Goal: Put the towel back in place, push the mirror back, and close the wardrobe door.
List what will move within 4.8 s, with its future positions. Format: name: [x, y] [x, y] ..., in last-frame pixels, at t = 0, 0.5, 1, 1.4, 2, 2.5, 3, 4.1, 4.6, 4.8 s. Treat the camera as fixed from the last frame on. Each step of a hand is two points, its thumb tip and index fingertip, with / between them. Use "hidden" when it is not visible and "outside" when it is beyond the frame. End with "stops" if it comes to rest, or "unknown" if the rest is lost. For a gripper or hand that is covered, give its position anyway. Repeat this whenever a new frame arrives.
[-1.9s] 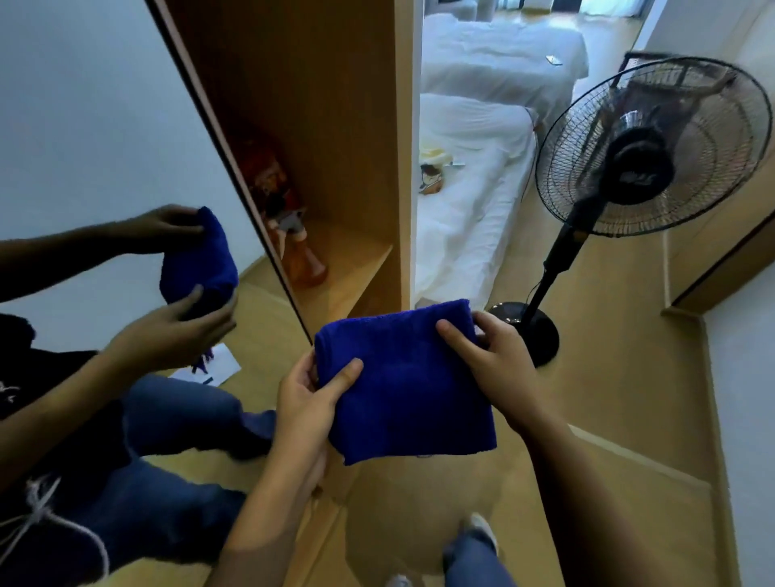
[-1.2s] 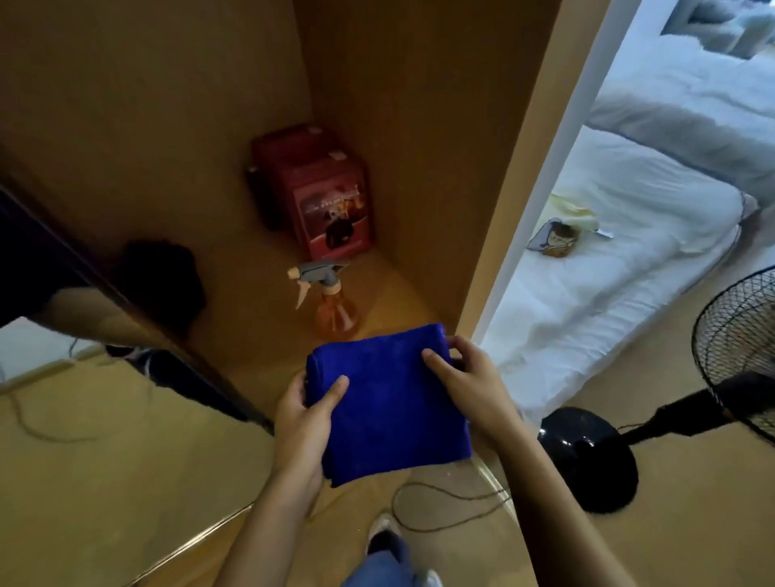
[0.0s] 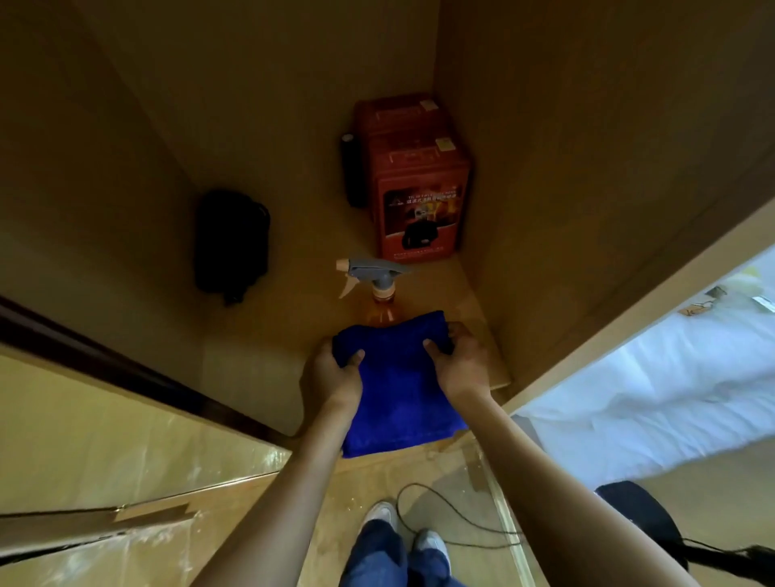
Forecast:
framed full-length mirror: [103, 430] [103, 430] [103, 430] outside outside hidden outside hidden hidden hidden
left hand: [359, 345]/[338, 338] [351, 359]/[324, 351] [286, 473]/[267, 458] [156, 584]/[130, 551] outside outside outside unknown
right hand: [428, 335]/[443, 324] [434, 344]/[451, 320] [305, 354]/[299, 312] [127, 350]/[70, 414] outside unknown

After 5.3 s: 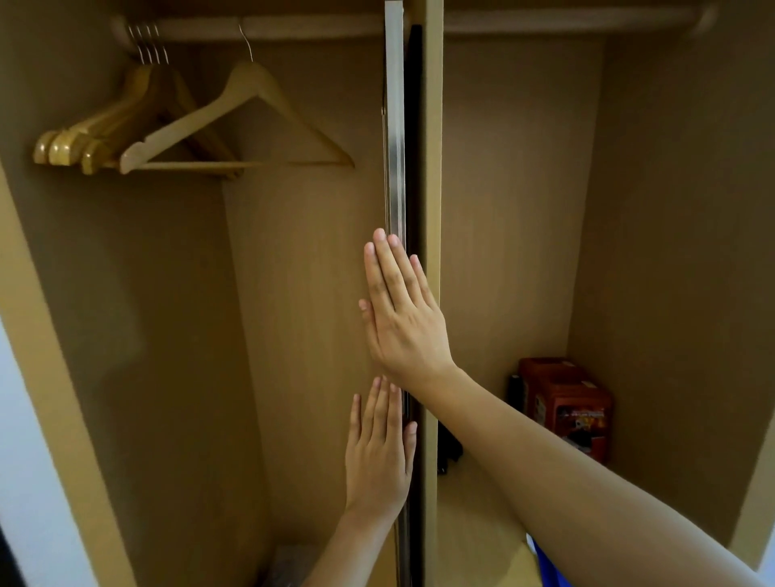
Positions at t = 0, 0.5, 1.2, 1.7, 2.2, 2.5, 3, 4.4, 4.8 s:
blue towel: [549, 570] [549, 570] [549, 570] [549, 570] [581, 573] [578, 582] [583, 568] [419, 407] [400, 256]
left hand: [410, 416]/[392, 375] [411, 417]/[391, 373] outside [567, 562]/[561, 546] [553, 528]/[539, 519] [555, 523]/[537, 526] [550, 518]/[544, 519] [354, 363]/[346, 360] [330, 177]/[323, 183]
right hand: [370, 292]/[377, 240] [369, 295]/[375, 242] [567, 572]/[564, 508] [646, 567]/[640, 521] [628, 542]/[632, 524] [608, 535]/[617, 527] [614, 526]/[613, 522] [479, 357]/[479, 363] [469, 186]/[467, 201]

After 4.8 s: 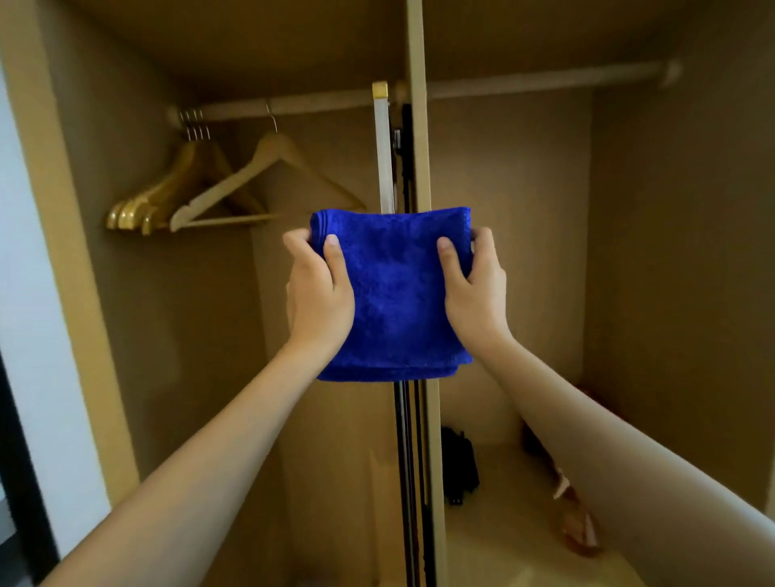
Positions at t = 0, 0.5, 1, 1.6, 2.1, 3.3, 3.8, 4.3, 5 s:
blue towel: [394, 294] [389, 176] [390, 214] [396, 322] [401, 416] [417, 576] outside outside outside
left hand: [332, 235]/[327, 239] [323, 106]/[317, 116] [329, 154]/[324, 163] [342, 278]/[335, 275] [356, 379]/[354, 384] [377, 542]/[369, 545] outside outside outside
right hand: [447, 235]/[448, 246] [430, 99]/[444, 116] [431, 145]/[442, 181] [431, 266]/[443, 296] [436, 367]/[444, 388] [437, 533]/[449, 546] outside outside outside

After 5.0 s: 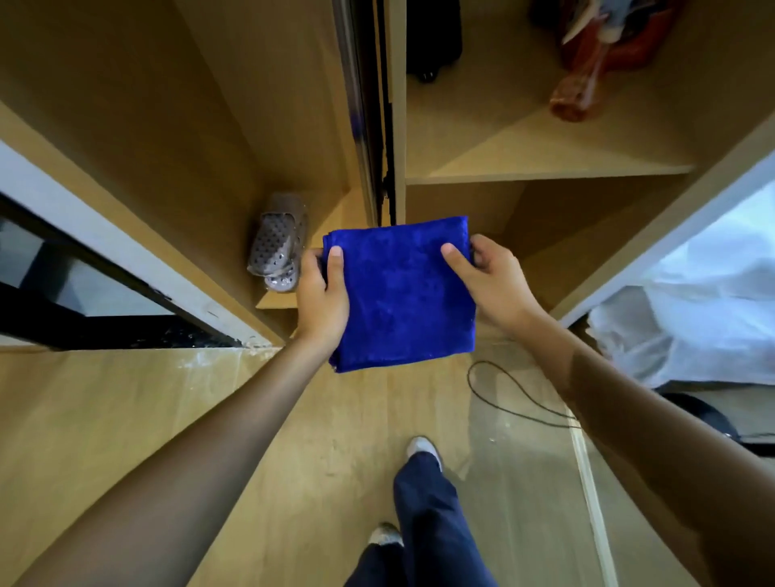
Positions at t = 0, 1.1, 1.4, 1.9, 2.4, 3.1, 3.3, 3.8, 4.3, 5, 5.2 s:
blue towel: [401, 294] [538, 160] [510, 117] [492, 131] [496, 134] [487, 136] stops
orange spray bottle: [586, 67] [586, 67] [586, 67] [586, 67] [586, 67] [584, 77] [587, 73] [590, 91] [533, 171] [324, 324] [286, 331]
left hand: [336, 245]/[340, 255] [482, 99]/[473, 119] [461, 61]/[455, 83] [446, 81]/[438, 92] [453, 104]/[440, 95] [539, 96]/[532, 87] [539, 100]/[531, 91] [626, 102]/[574, 84] [572, 206]/[538, 175] [343, 372]/[325, 329] [305, 376]/[289, 338]
right hand: [444, 243]/[451, 263] [603, 111]/[586, 123] [563, 98]/[553, 88] [539, 97]/[539, 94] [551, 109]/[545, 98] [589, 53]/[597, 37] [589, 56]/[601, 34] [613, 63]/[607, 51] [552, 140]/[539, 136] [317, 305]/[316, 303] [276, 314]/[275, 313]

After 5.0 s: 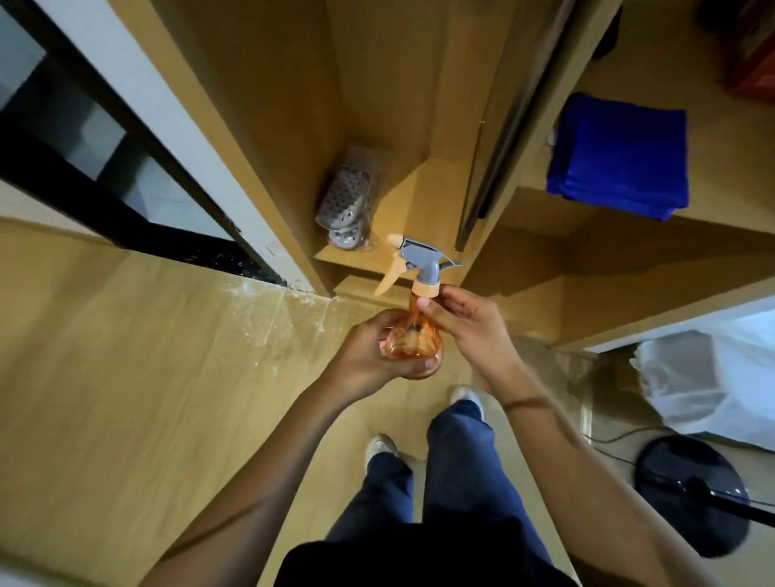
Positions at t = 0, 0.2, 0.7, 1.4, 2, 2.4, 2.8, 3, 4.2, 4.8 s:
orange spray bottle: [417, 315] [375, 309] [371, 227] [385, 217] [396, 204] stops
left hand: [429, 365]/[417, 319] [388, 358]/[378, 317] [377, 274]/[374, 242] [388, 244]/[386, 231] [397, 224]/[400, 208] [400, 212]/[402, 200] [397, 208]/[402, 192] [395, 218]/[392, 199] [432, 306]/[434, 275] [620, 257]/[616, 229]
right hand: [424, 300]/[419, 296] [378, 296]/[375, 293] [371, 215]/[370, 219] [384, 211]/[383, 214] [395, 201]/[397, 197] [397, 196]/[403, 191] [395, 198]/[410, 189] [395, 209]/[408, 198] [464, 307]/[483, 290] [680, 264]/[704, 243]

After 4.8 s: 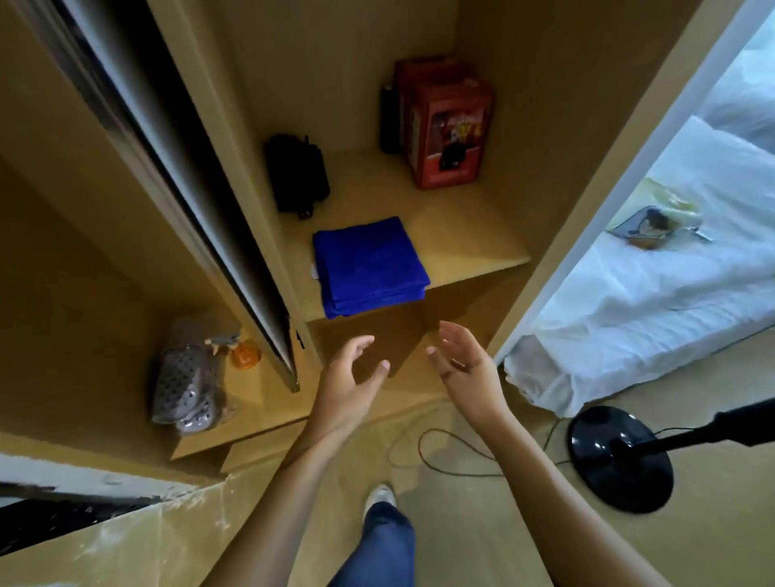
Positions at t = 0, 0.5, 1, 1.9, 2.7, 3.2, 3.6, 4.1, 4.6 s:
blue towel: [368, 266] [368, 266] [371, 264] [376, 274] [367, 240] [371, 247] [368, 251] stops
left hand: [388, 360]/[378, 336] [354, 272]/[339, 260] [347, 282]/[330, 281] [357, 290]/[348, 295] [328, 233]/[325, 238] [354, 224]/[344, 209] [363, 233]/[351, 228] [346, 248]/[307, 245] [351, 253]/[333, 256]
right hand: [429, 345]/[437, 319] [422, 254]/[423, 240] [415, 262]/[416, 249] [411, 268]/[418, 269] [409, 224]/[402, 219] [402, 233]/[410, 211] [373, 228]/[367, 219] [387, 236]/[410, 224] [385, 241]/[396, 242]

